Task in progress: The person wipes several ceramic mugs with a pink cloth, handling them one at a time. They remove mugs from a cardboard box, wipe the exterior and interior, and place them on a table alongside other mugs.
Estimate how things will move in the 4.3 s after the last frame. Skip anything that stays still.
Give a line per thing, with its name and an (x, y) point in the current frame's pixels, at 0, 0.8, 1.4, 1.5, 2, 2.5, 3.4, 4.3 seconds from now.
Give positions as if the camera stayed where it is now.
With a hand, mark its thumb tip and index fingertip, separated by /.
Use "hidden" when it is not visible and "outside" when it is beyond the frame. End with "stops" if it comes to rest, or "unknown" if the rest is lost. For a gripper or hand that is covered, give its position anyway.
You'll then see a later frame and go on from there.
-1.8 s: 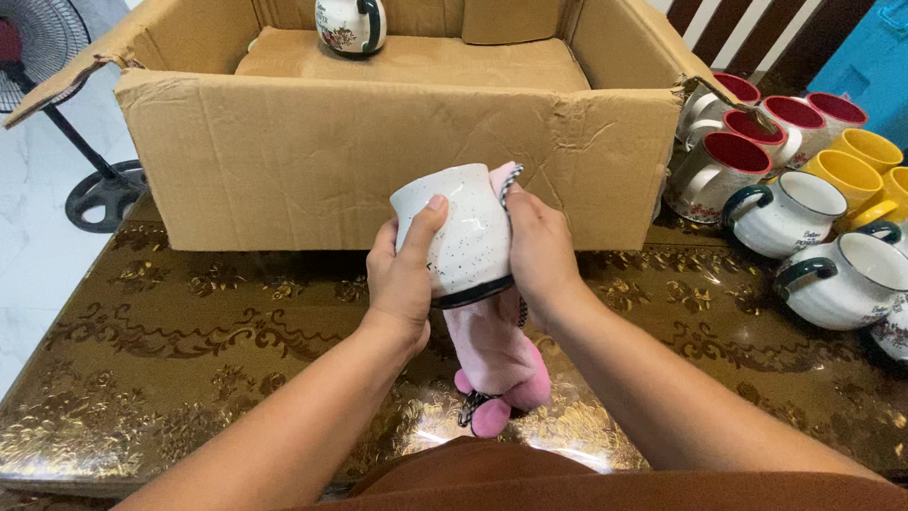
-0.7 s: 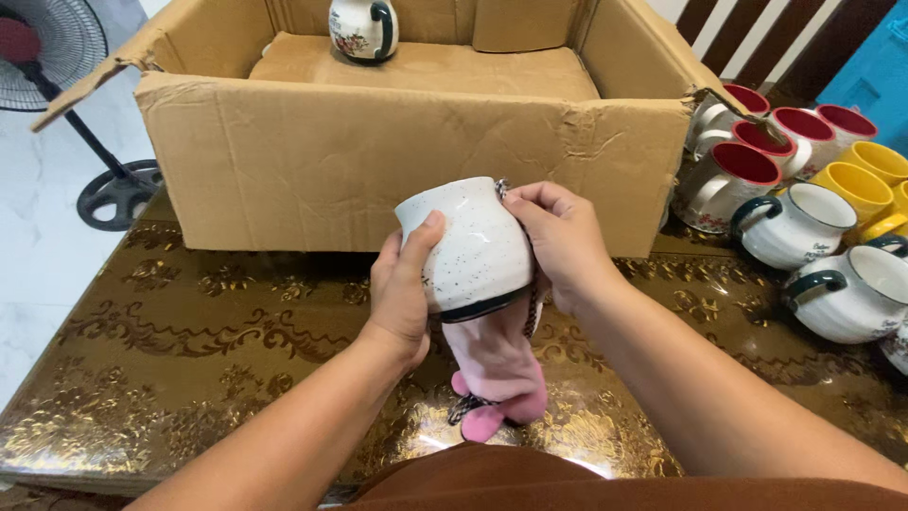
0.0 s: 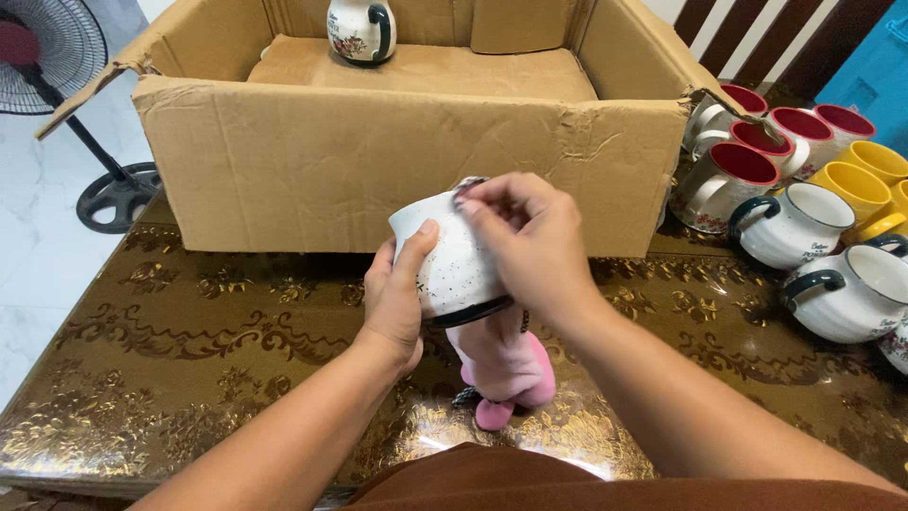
white speckled mug with green handle: (451, 260) (430, 260) (423, 261) (418, 259) (384, 260) (404, 261) (420, 249) (397, 236)
pink cloth with checkered trim: (501, 362) (494, 367) (487, 360) (483, 362) (431, 385) (430, 388) (438, 371) (430, 330)
left hand: (424, 227)/(430, 225) (412, 231)/(420, 225) (383, 232)/(400, 226) (376, 231)/(396, 224) (360, 228)/(381, 224) (356, 227)/(383, 217) (372, 217)/(404, 211) (389, 210)/(399, 205)
right hand: (470, 209)/(471, 206) (443, 245)/(446, 235) (469, 212)/(465, 221) (464, 210)/(460, 218) (381, 247)/(388, 239) (461, 214)/(419, 229) (481, 200)/(439, 218) (418, 236)/(421, 188)

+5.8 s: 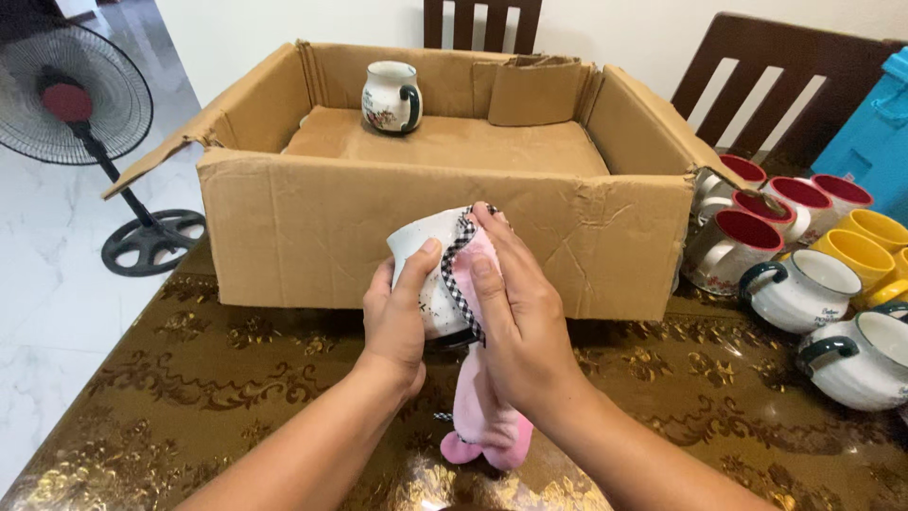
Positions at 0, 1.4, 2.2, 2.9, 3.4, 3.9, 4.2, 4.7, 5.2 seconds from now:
white speckled mug with green handle: (433, 277) (475, 280) (469, 269) (450, 264) (488, 271) (483, 291) (467, 290) (477, 292) (463, 286)
pink cloth with checkered trim: (482, 390) (488, 396) (495, 394) (494, 408) (500, 389) (525, 384) (528, 421) (517, 392) (506, 407)
left hand: (427, 247)/(430, 244) (426, 251)/(471, 258) (470, 246)/(465, 256) (449, 247)/(455, 255) (430, 249)/(490, 251) (421, 261)/(477, 270) (468, 268)/(490, 282) (441, 274)/(484, 288) (443, 272)/(468, 274)
right hand: (481, 260)/(473, 221) (523, 241)/(487, 254) (518, 246)/(520, 212) (488, 279)/(487, 233) (572, 236)/(545, 222) (572, 221)/(539, 220) (504, 253)/(488, 239) (529, 253)/(514, 229) (493, 261)/(489, 237)

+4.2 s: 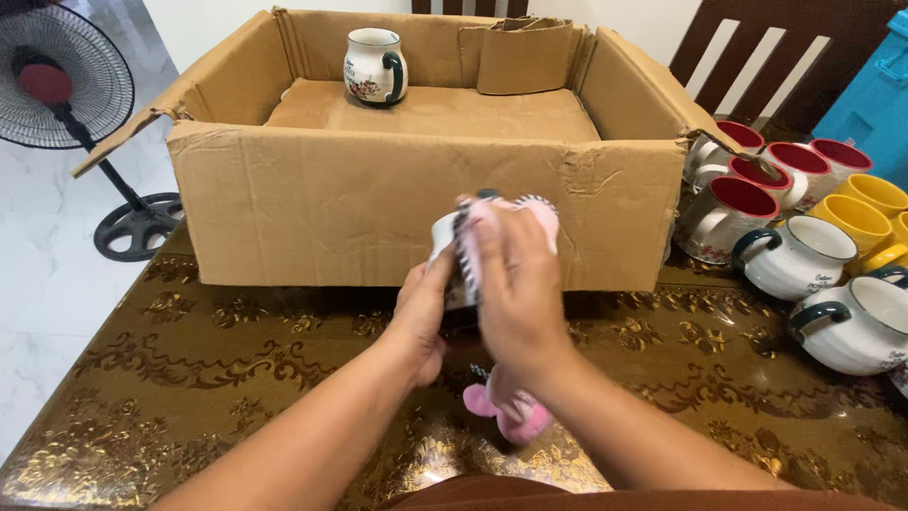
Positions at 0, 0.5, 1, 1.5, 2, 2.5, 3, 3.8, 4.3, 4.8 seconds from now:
white speckled mug with green handle: (451, 263) (461, 264) (446, 259) (467, 263) (491, 254) (479, 258) (440, 264) (455, 266) (451, 265) (450, 255)
pink cloth with checkered trim: (508, 390) (500, 363) (488, 378) (505, 362) (496, 360) (495, 361) (483, 372) (500, 344) stops
left hand: (451, 239)/(475, 255) (423, 246)/(469, 260) (425, 244)/(453, 247) (419, 245)/(473, 253) (446, 225)/(439, 218) (421, 196)/(442, 242) (379, 231)/(420, 255) (375, 266)/(410, 266) (368, 273)/(410, 271) (367, 270)/(407, 266)
right hand: (482, 220)/(467, 207) (511, 222)/(497, 198) (473, 230)/(470, 206) (522, 221)/(503, 208) (542, 229)/(491, 237) (545, 232)/(507, 241) (448, 279)/(461, 229) (483, 275)/(525, 221) (508, 268)/(507, 242) (516, 305)/(499, 257)

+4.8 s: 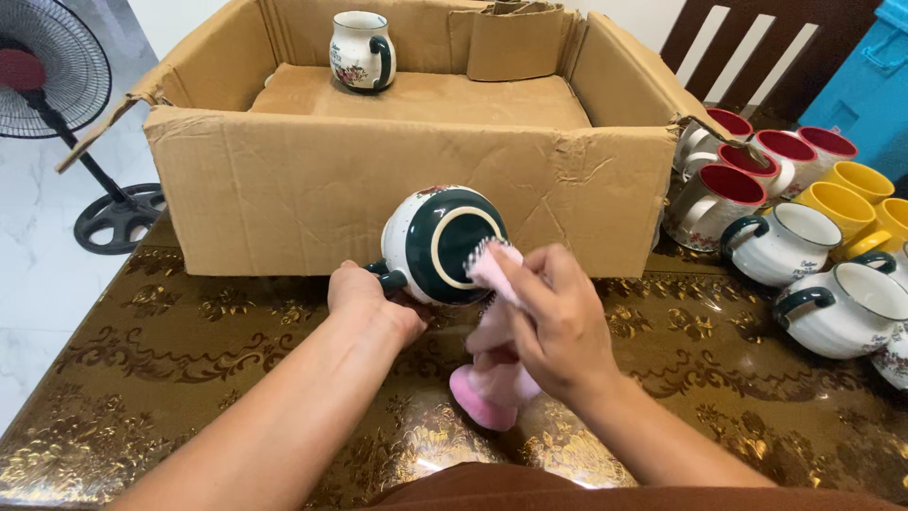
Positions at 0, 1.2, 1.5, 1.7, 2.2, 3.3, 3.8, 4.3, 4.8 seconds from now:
white speckled mug with green handle: (440, 246) (431, 246) (429, 250) (436, 248) (438, 263) (491, 253) (485, 233) (469, 246) (458, 262)
pink cloth with checkered trim: (494, 341) (482, 343) (480, 373) (470, 337) (510, 265) (478, 365) (491, 353) (518, 351) (521, 361)
left hand: (355, 261)/(396, 257) (338, 263)/(377, 258) (342, 260)/(380, 258) (340, 258)/(371, 259) (349, 217)/(379, 250) (405, 190)/(411, 220) (515, 236)/(443, 190) (399, 206)/(487, 220) (410, 234)/(457, 245)
right hand: (507, 295)/(490, 246) (499, 312)/(477, 263) (464, 290)/(452, 242) (480, 339)/(453, 288) (525, 180)/(502, 176) (523, 246)/(484, 248) (554, 214)/(507, 213) (546, 199)/(512, 189) (509, 231)/(500, 230)

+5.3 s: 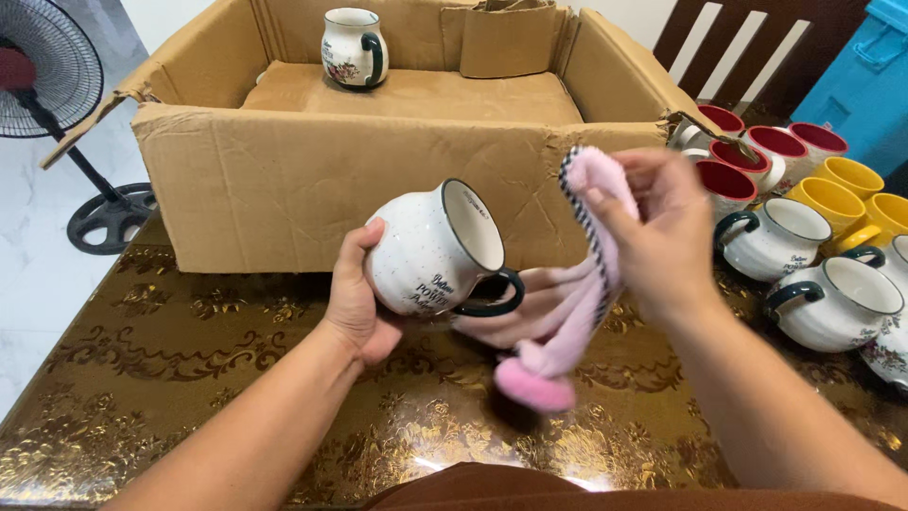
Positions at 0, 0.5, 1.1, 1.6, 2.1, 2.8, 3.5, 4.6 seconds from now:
white speckled mug with green handle: (436, 253) (430, 260) (425, 260) (436, 261) (436, 262) (455, 271) (373, 241) (331, 281)
pink cloth with checkered trim: (565, 305) (579, 374) (536, 377) (541, 387) (540, 386) (499, 374) (462, 353) (427, 375)
left hand: (374, 222)/(427, 217) (385, 221)/(430, 225) (388, 226)/(420, 230) (399, 223)/(430, 228) (394, 219)/(431, 226) (412, 368)/(379, 231) (364, 263)/(369, 202) (307, 260)/(368, 280)
right hand: (591, 191)/(607, 167) (500, 288)/(483, 286) (476, 295)/(449, 260) (492, 298)/(463, 287) (465, 309)/(451, 267) (490, 242)/(467, 246) (464, 295)/(417, 255) (412, 319)/(368, 317)

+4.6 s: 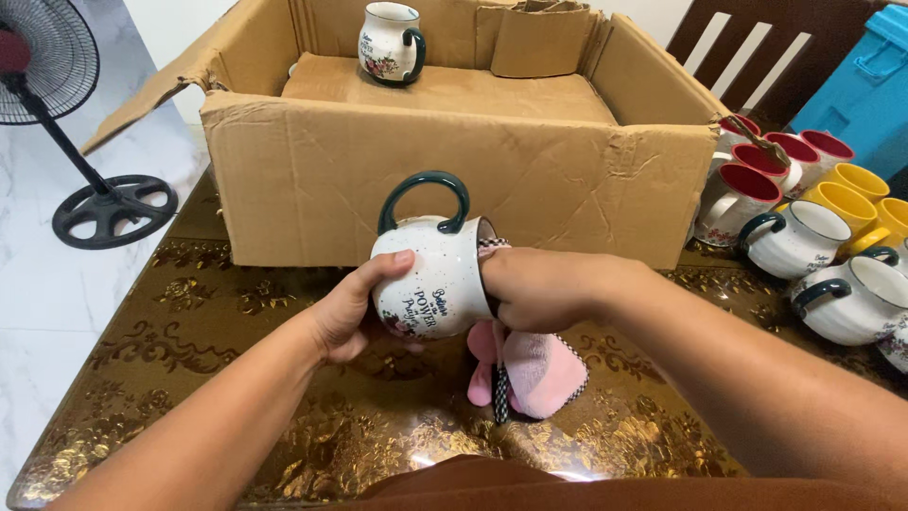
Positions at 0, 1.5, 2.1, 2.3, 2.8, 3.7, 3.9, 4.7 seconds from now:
white speckled mug with green handle: (430, 274) (652, 264) (792, 324) (798, 330) (823, 338) (839, 338) stops
pink cloth with checkered trim: (528, 366) (568, 338) stops
white floral mug with green handle: (895, 345) (895, 345) (895, 345) (895, 345) (895, 345) outside outside outside
left hand: (405, 253)/(444, 274) (638, 319)/(622, 232) (759, 344)/(757, 282) (774, 350)/(774, 290) (792, 352)/(792, 296) (881, 364)/(901, 255) outside/(889, 251) (865, 306)/(860, 244)
right hand: (508, 312)/(458, 310) (675, 283)/(696, 238) (760, 332)/(833, 299) (773, 336)/(840, 307) (802, 341)/(868, 318) outside outside outside

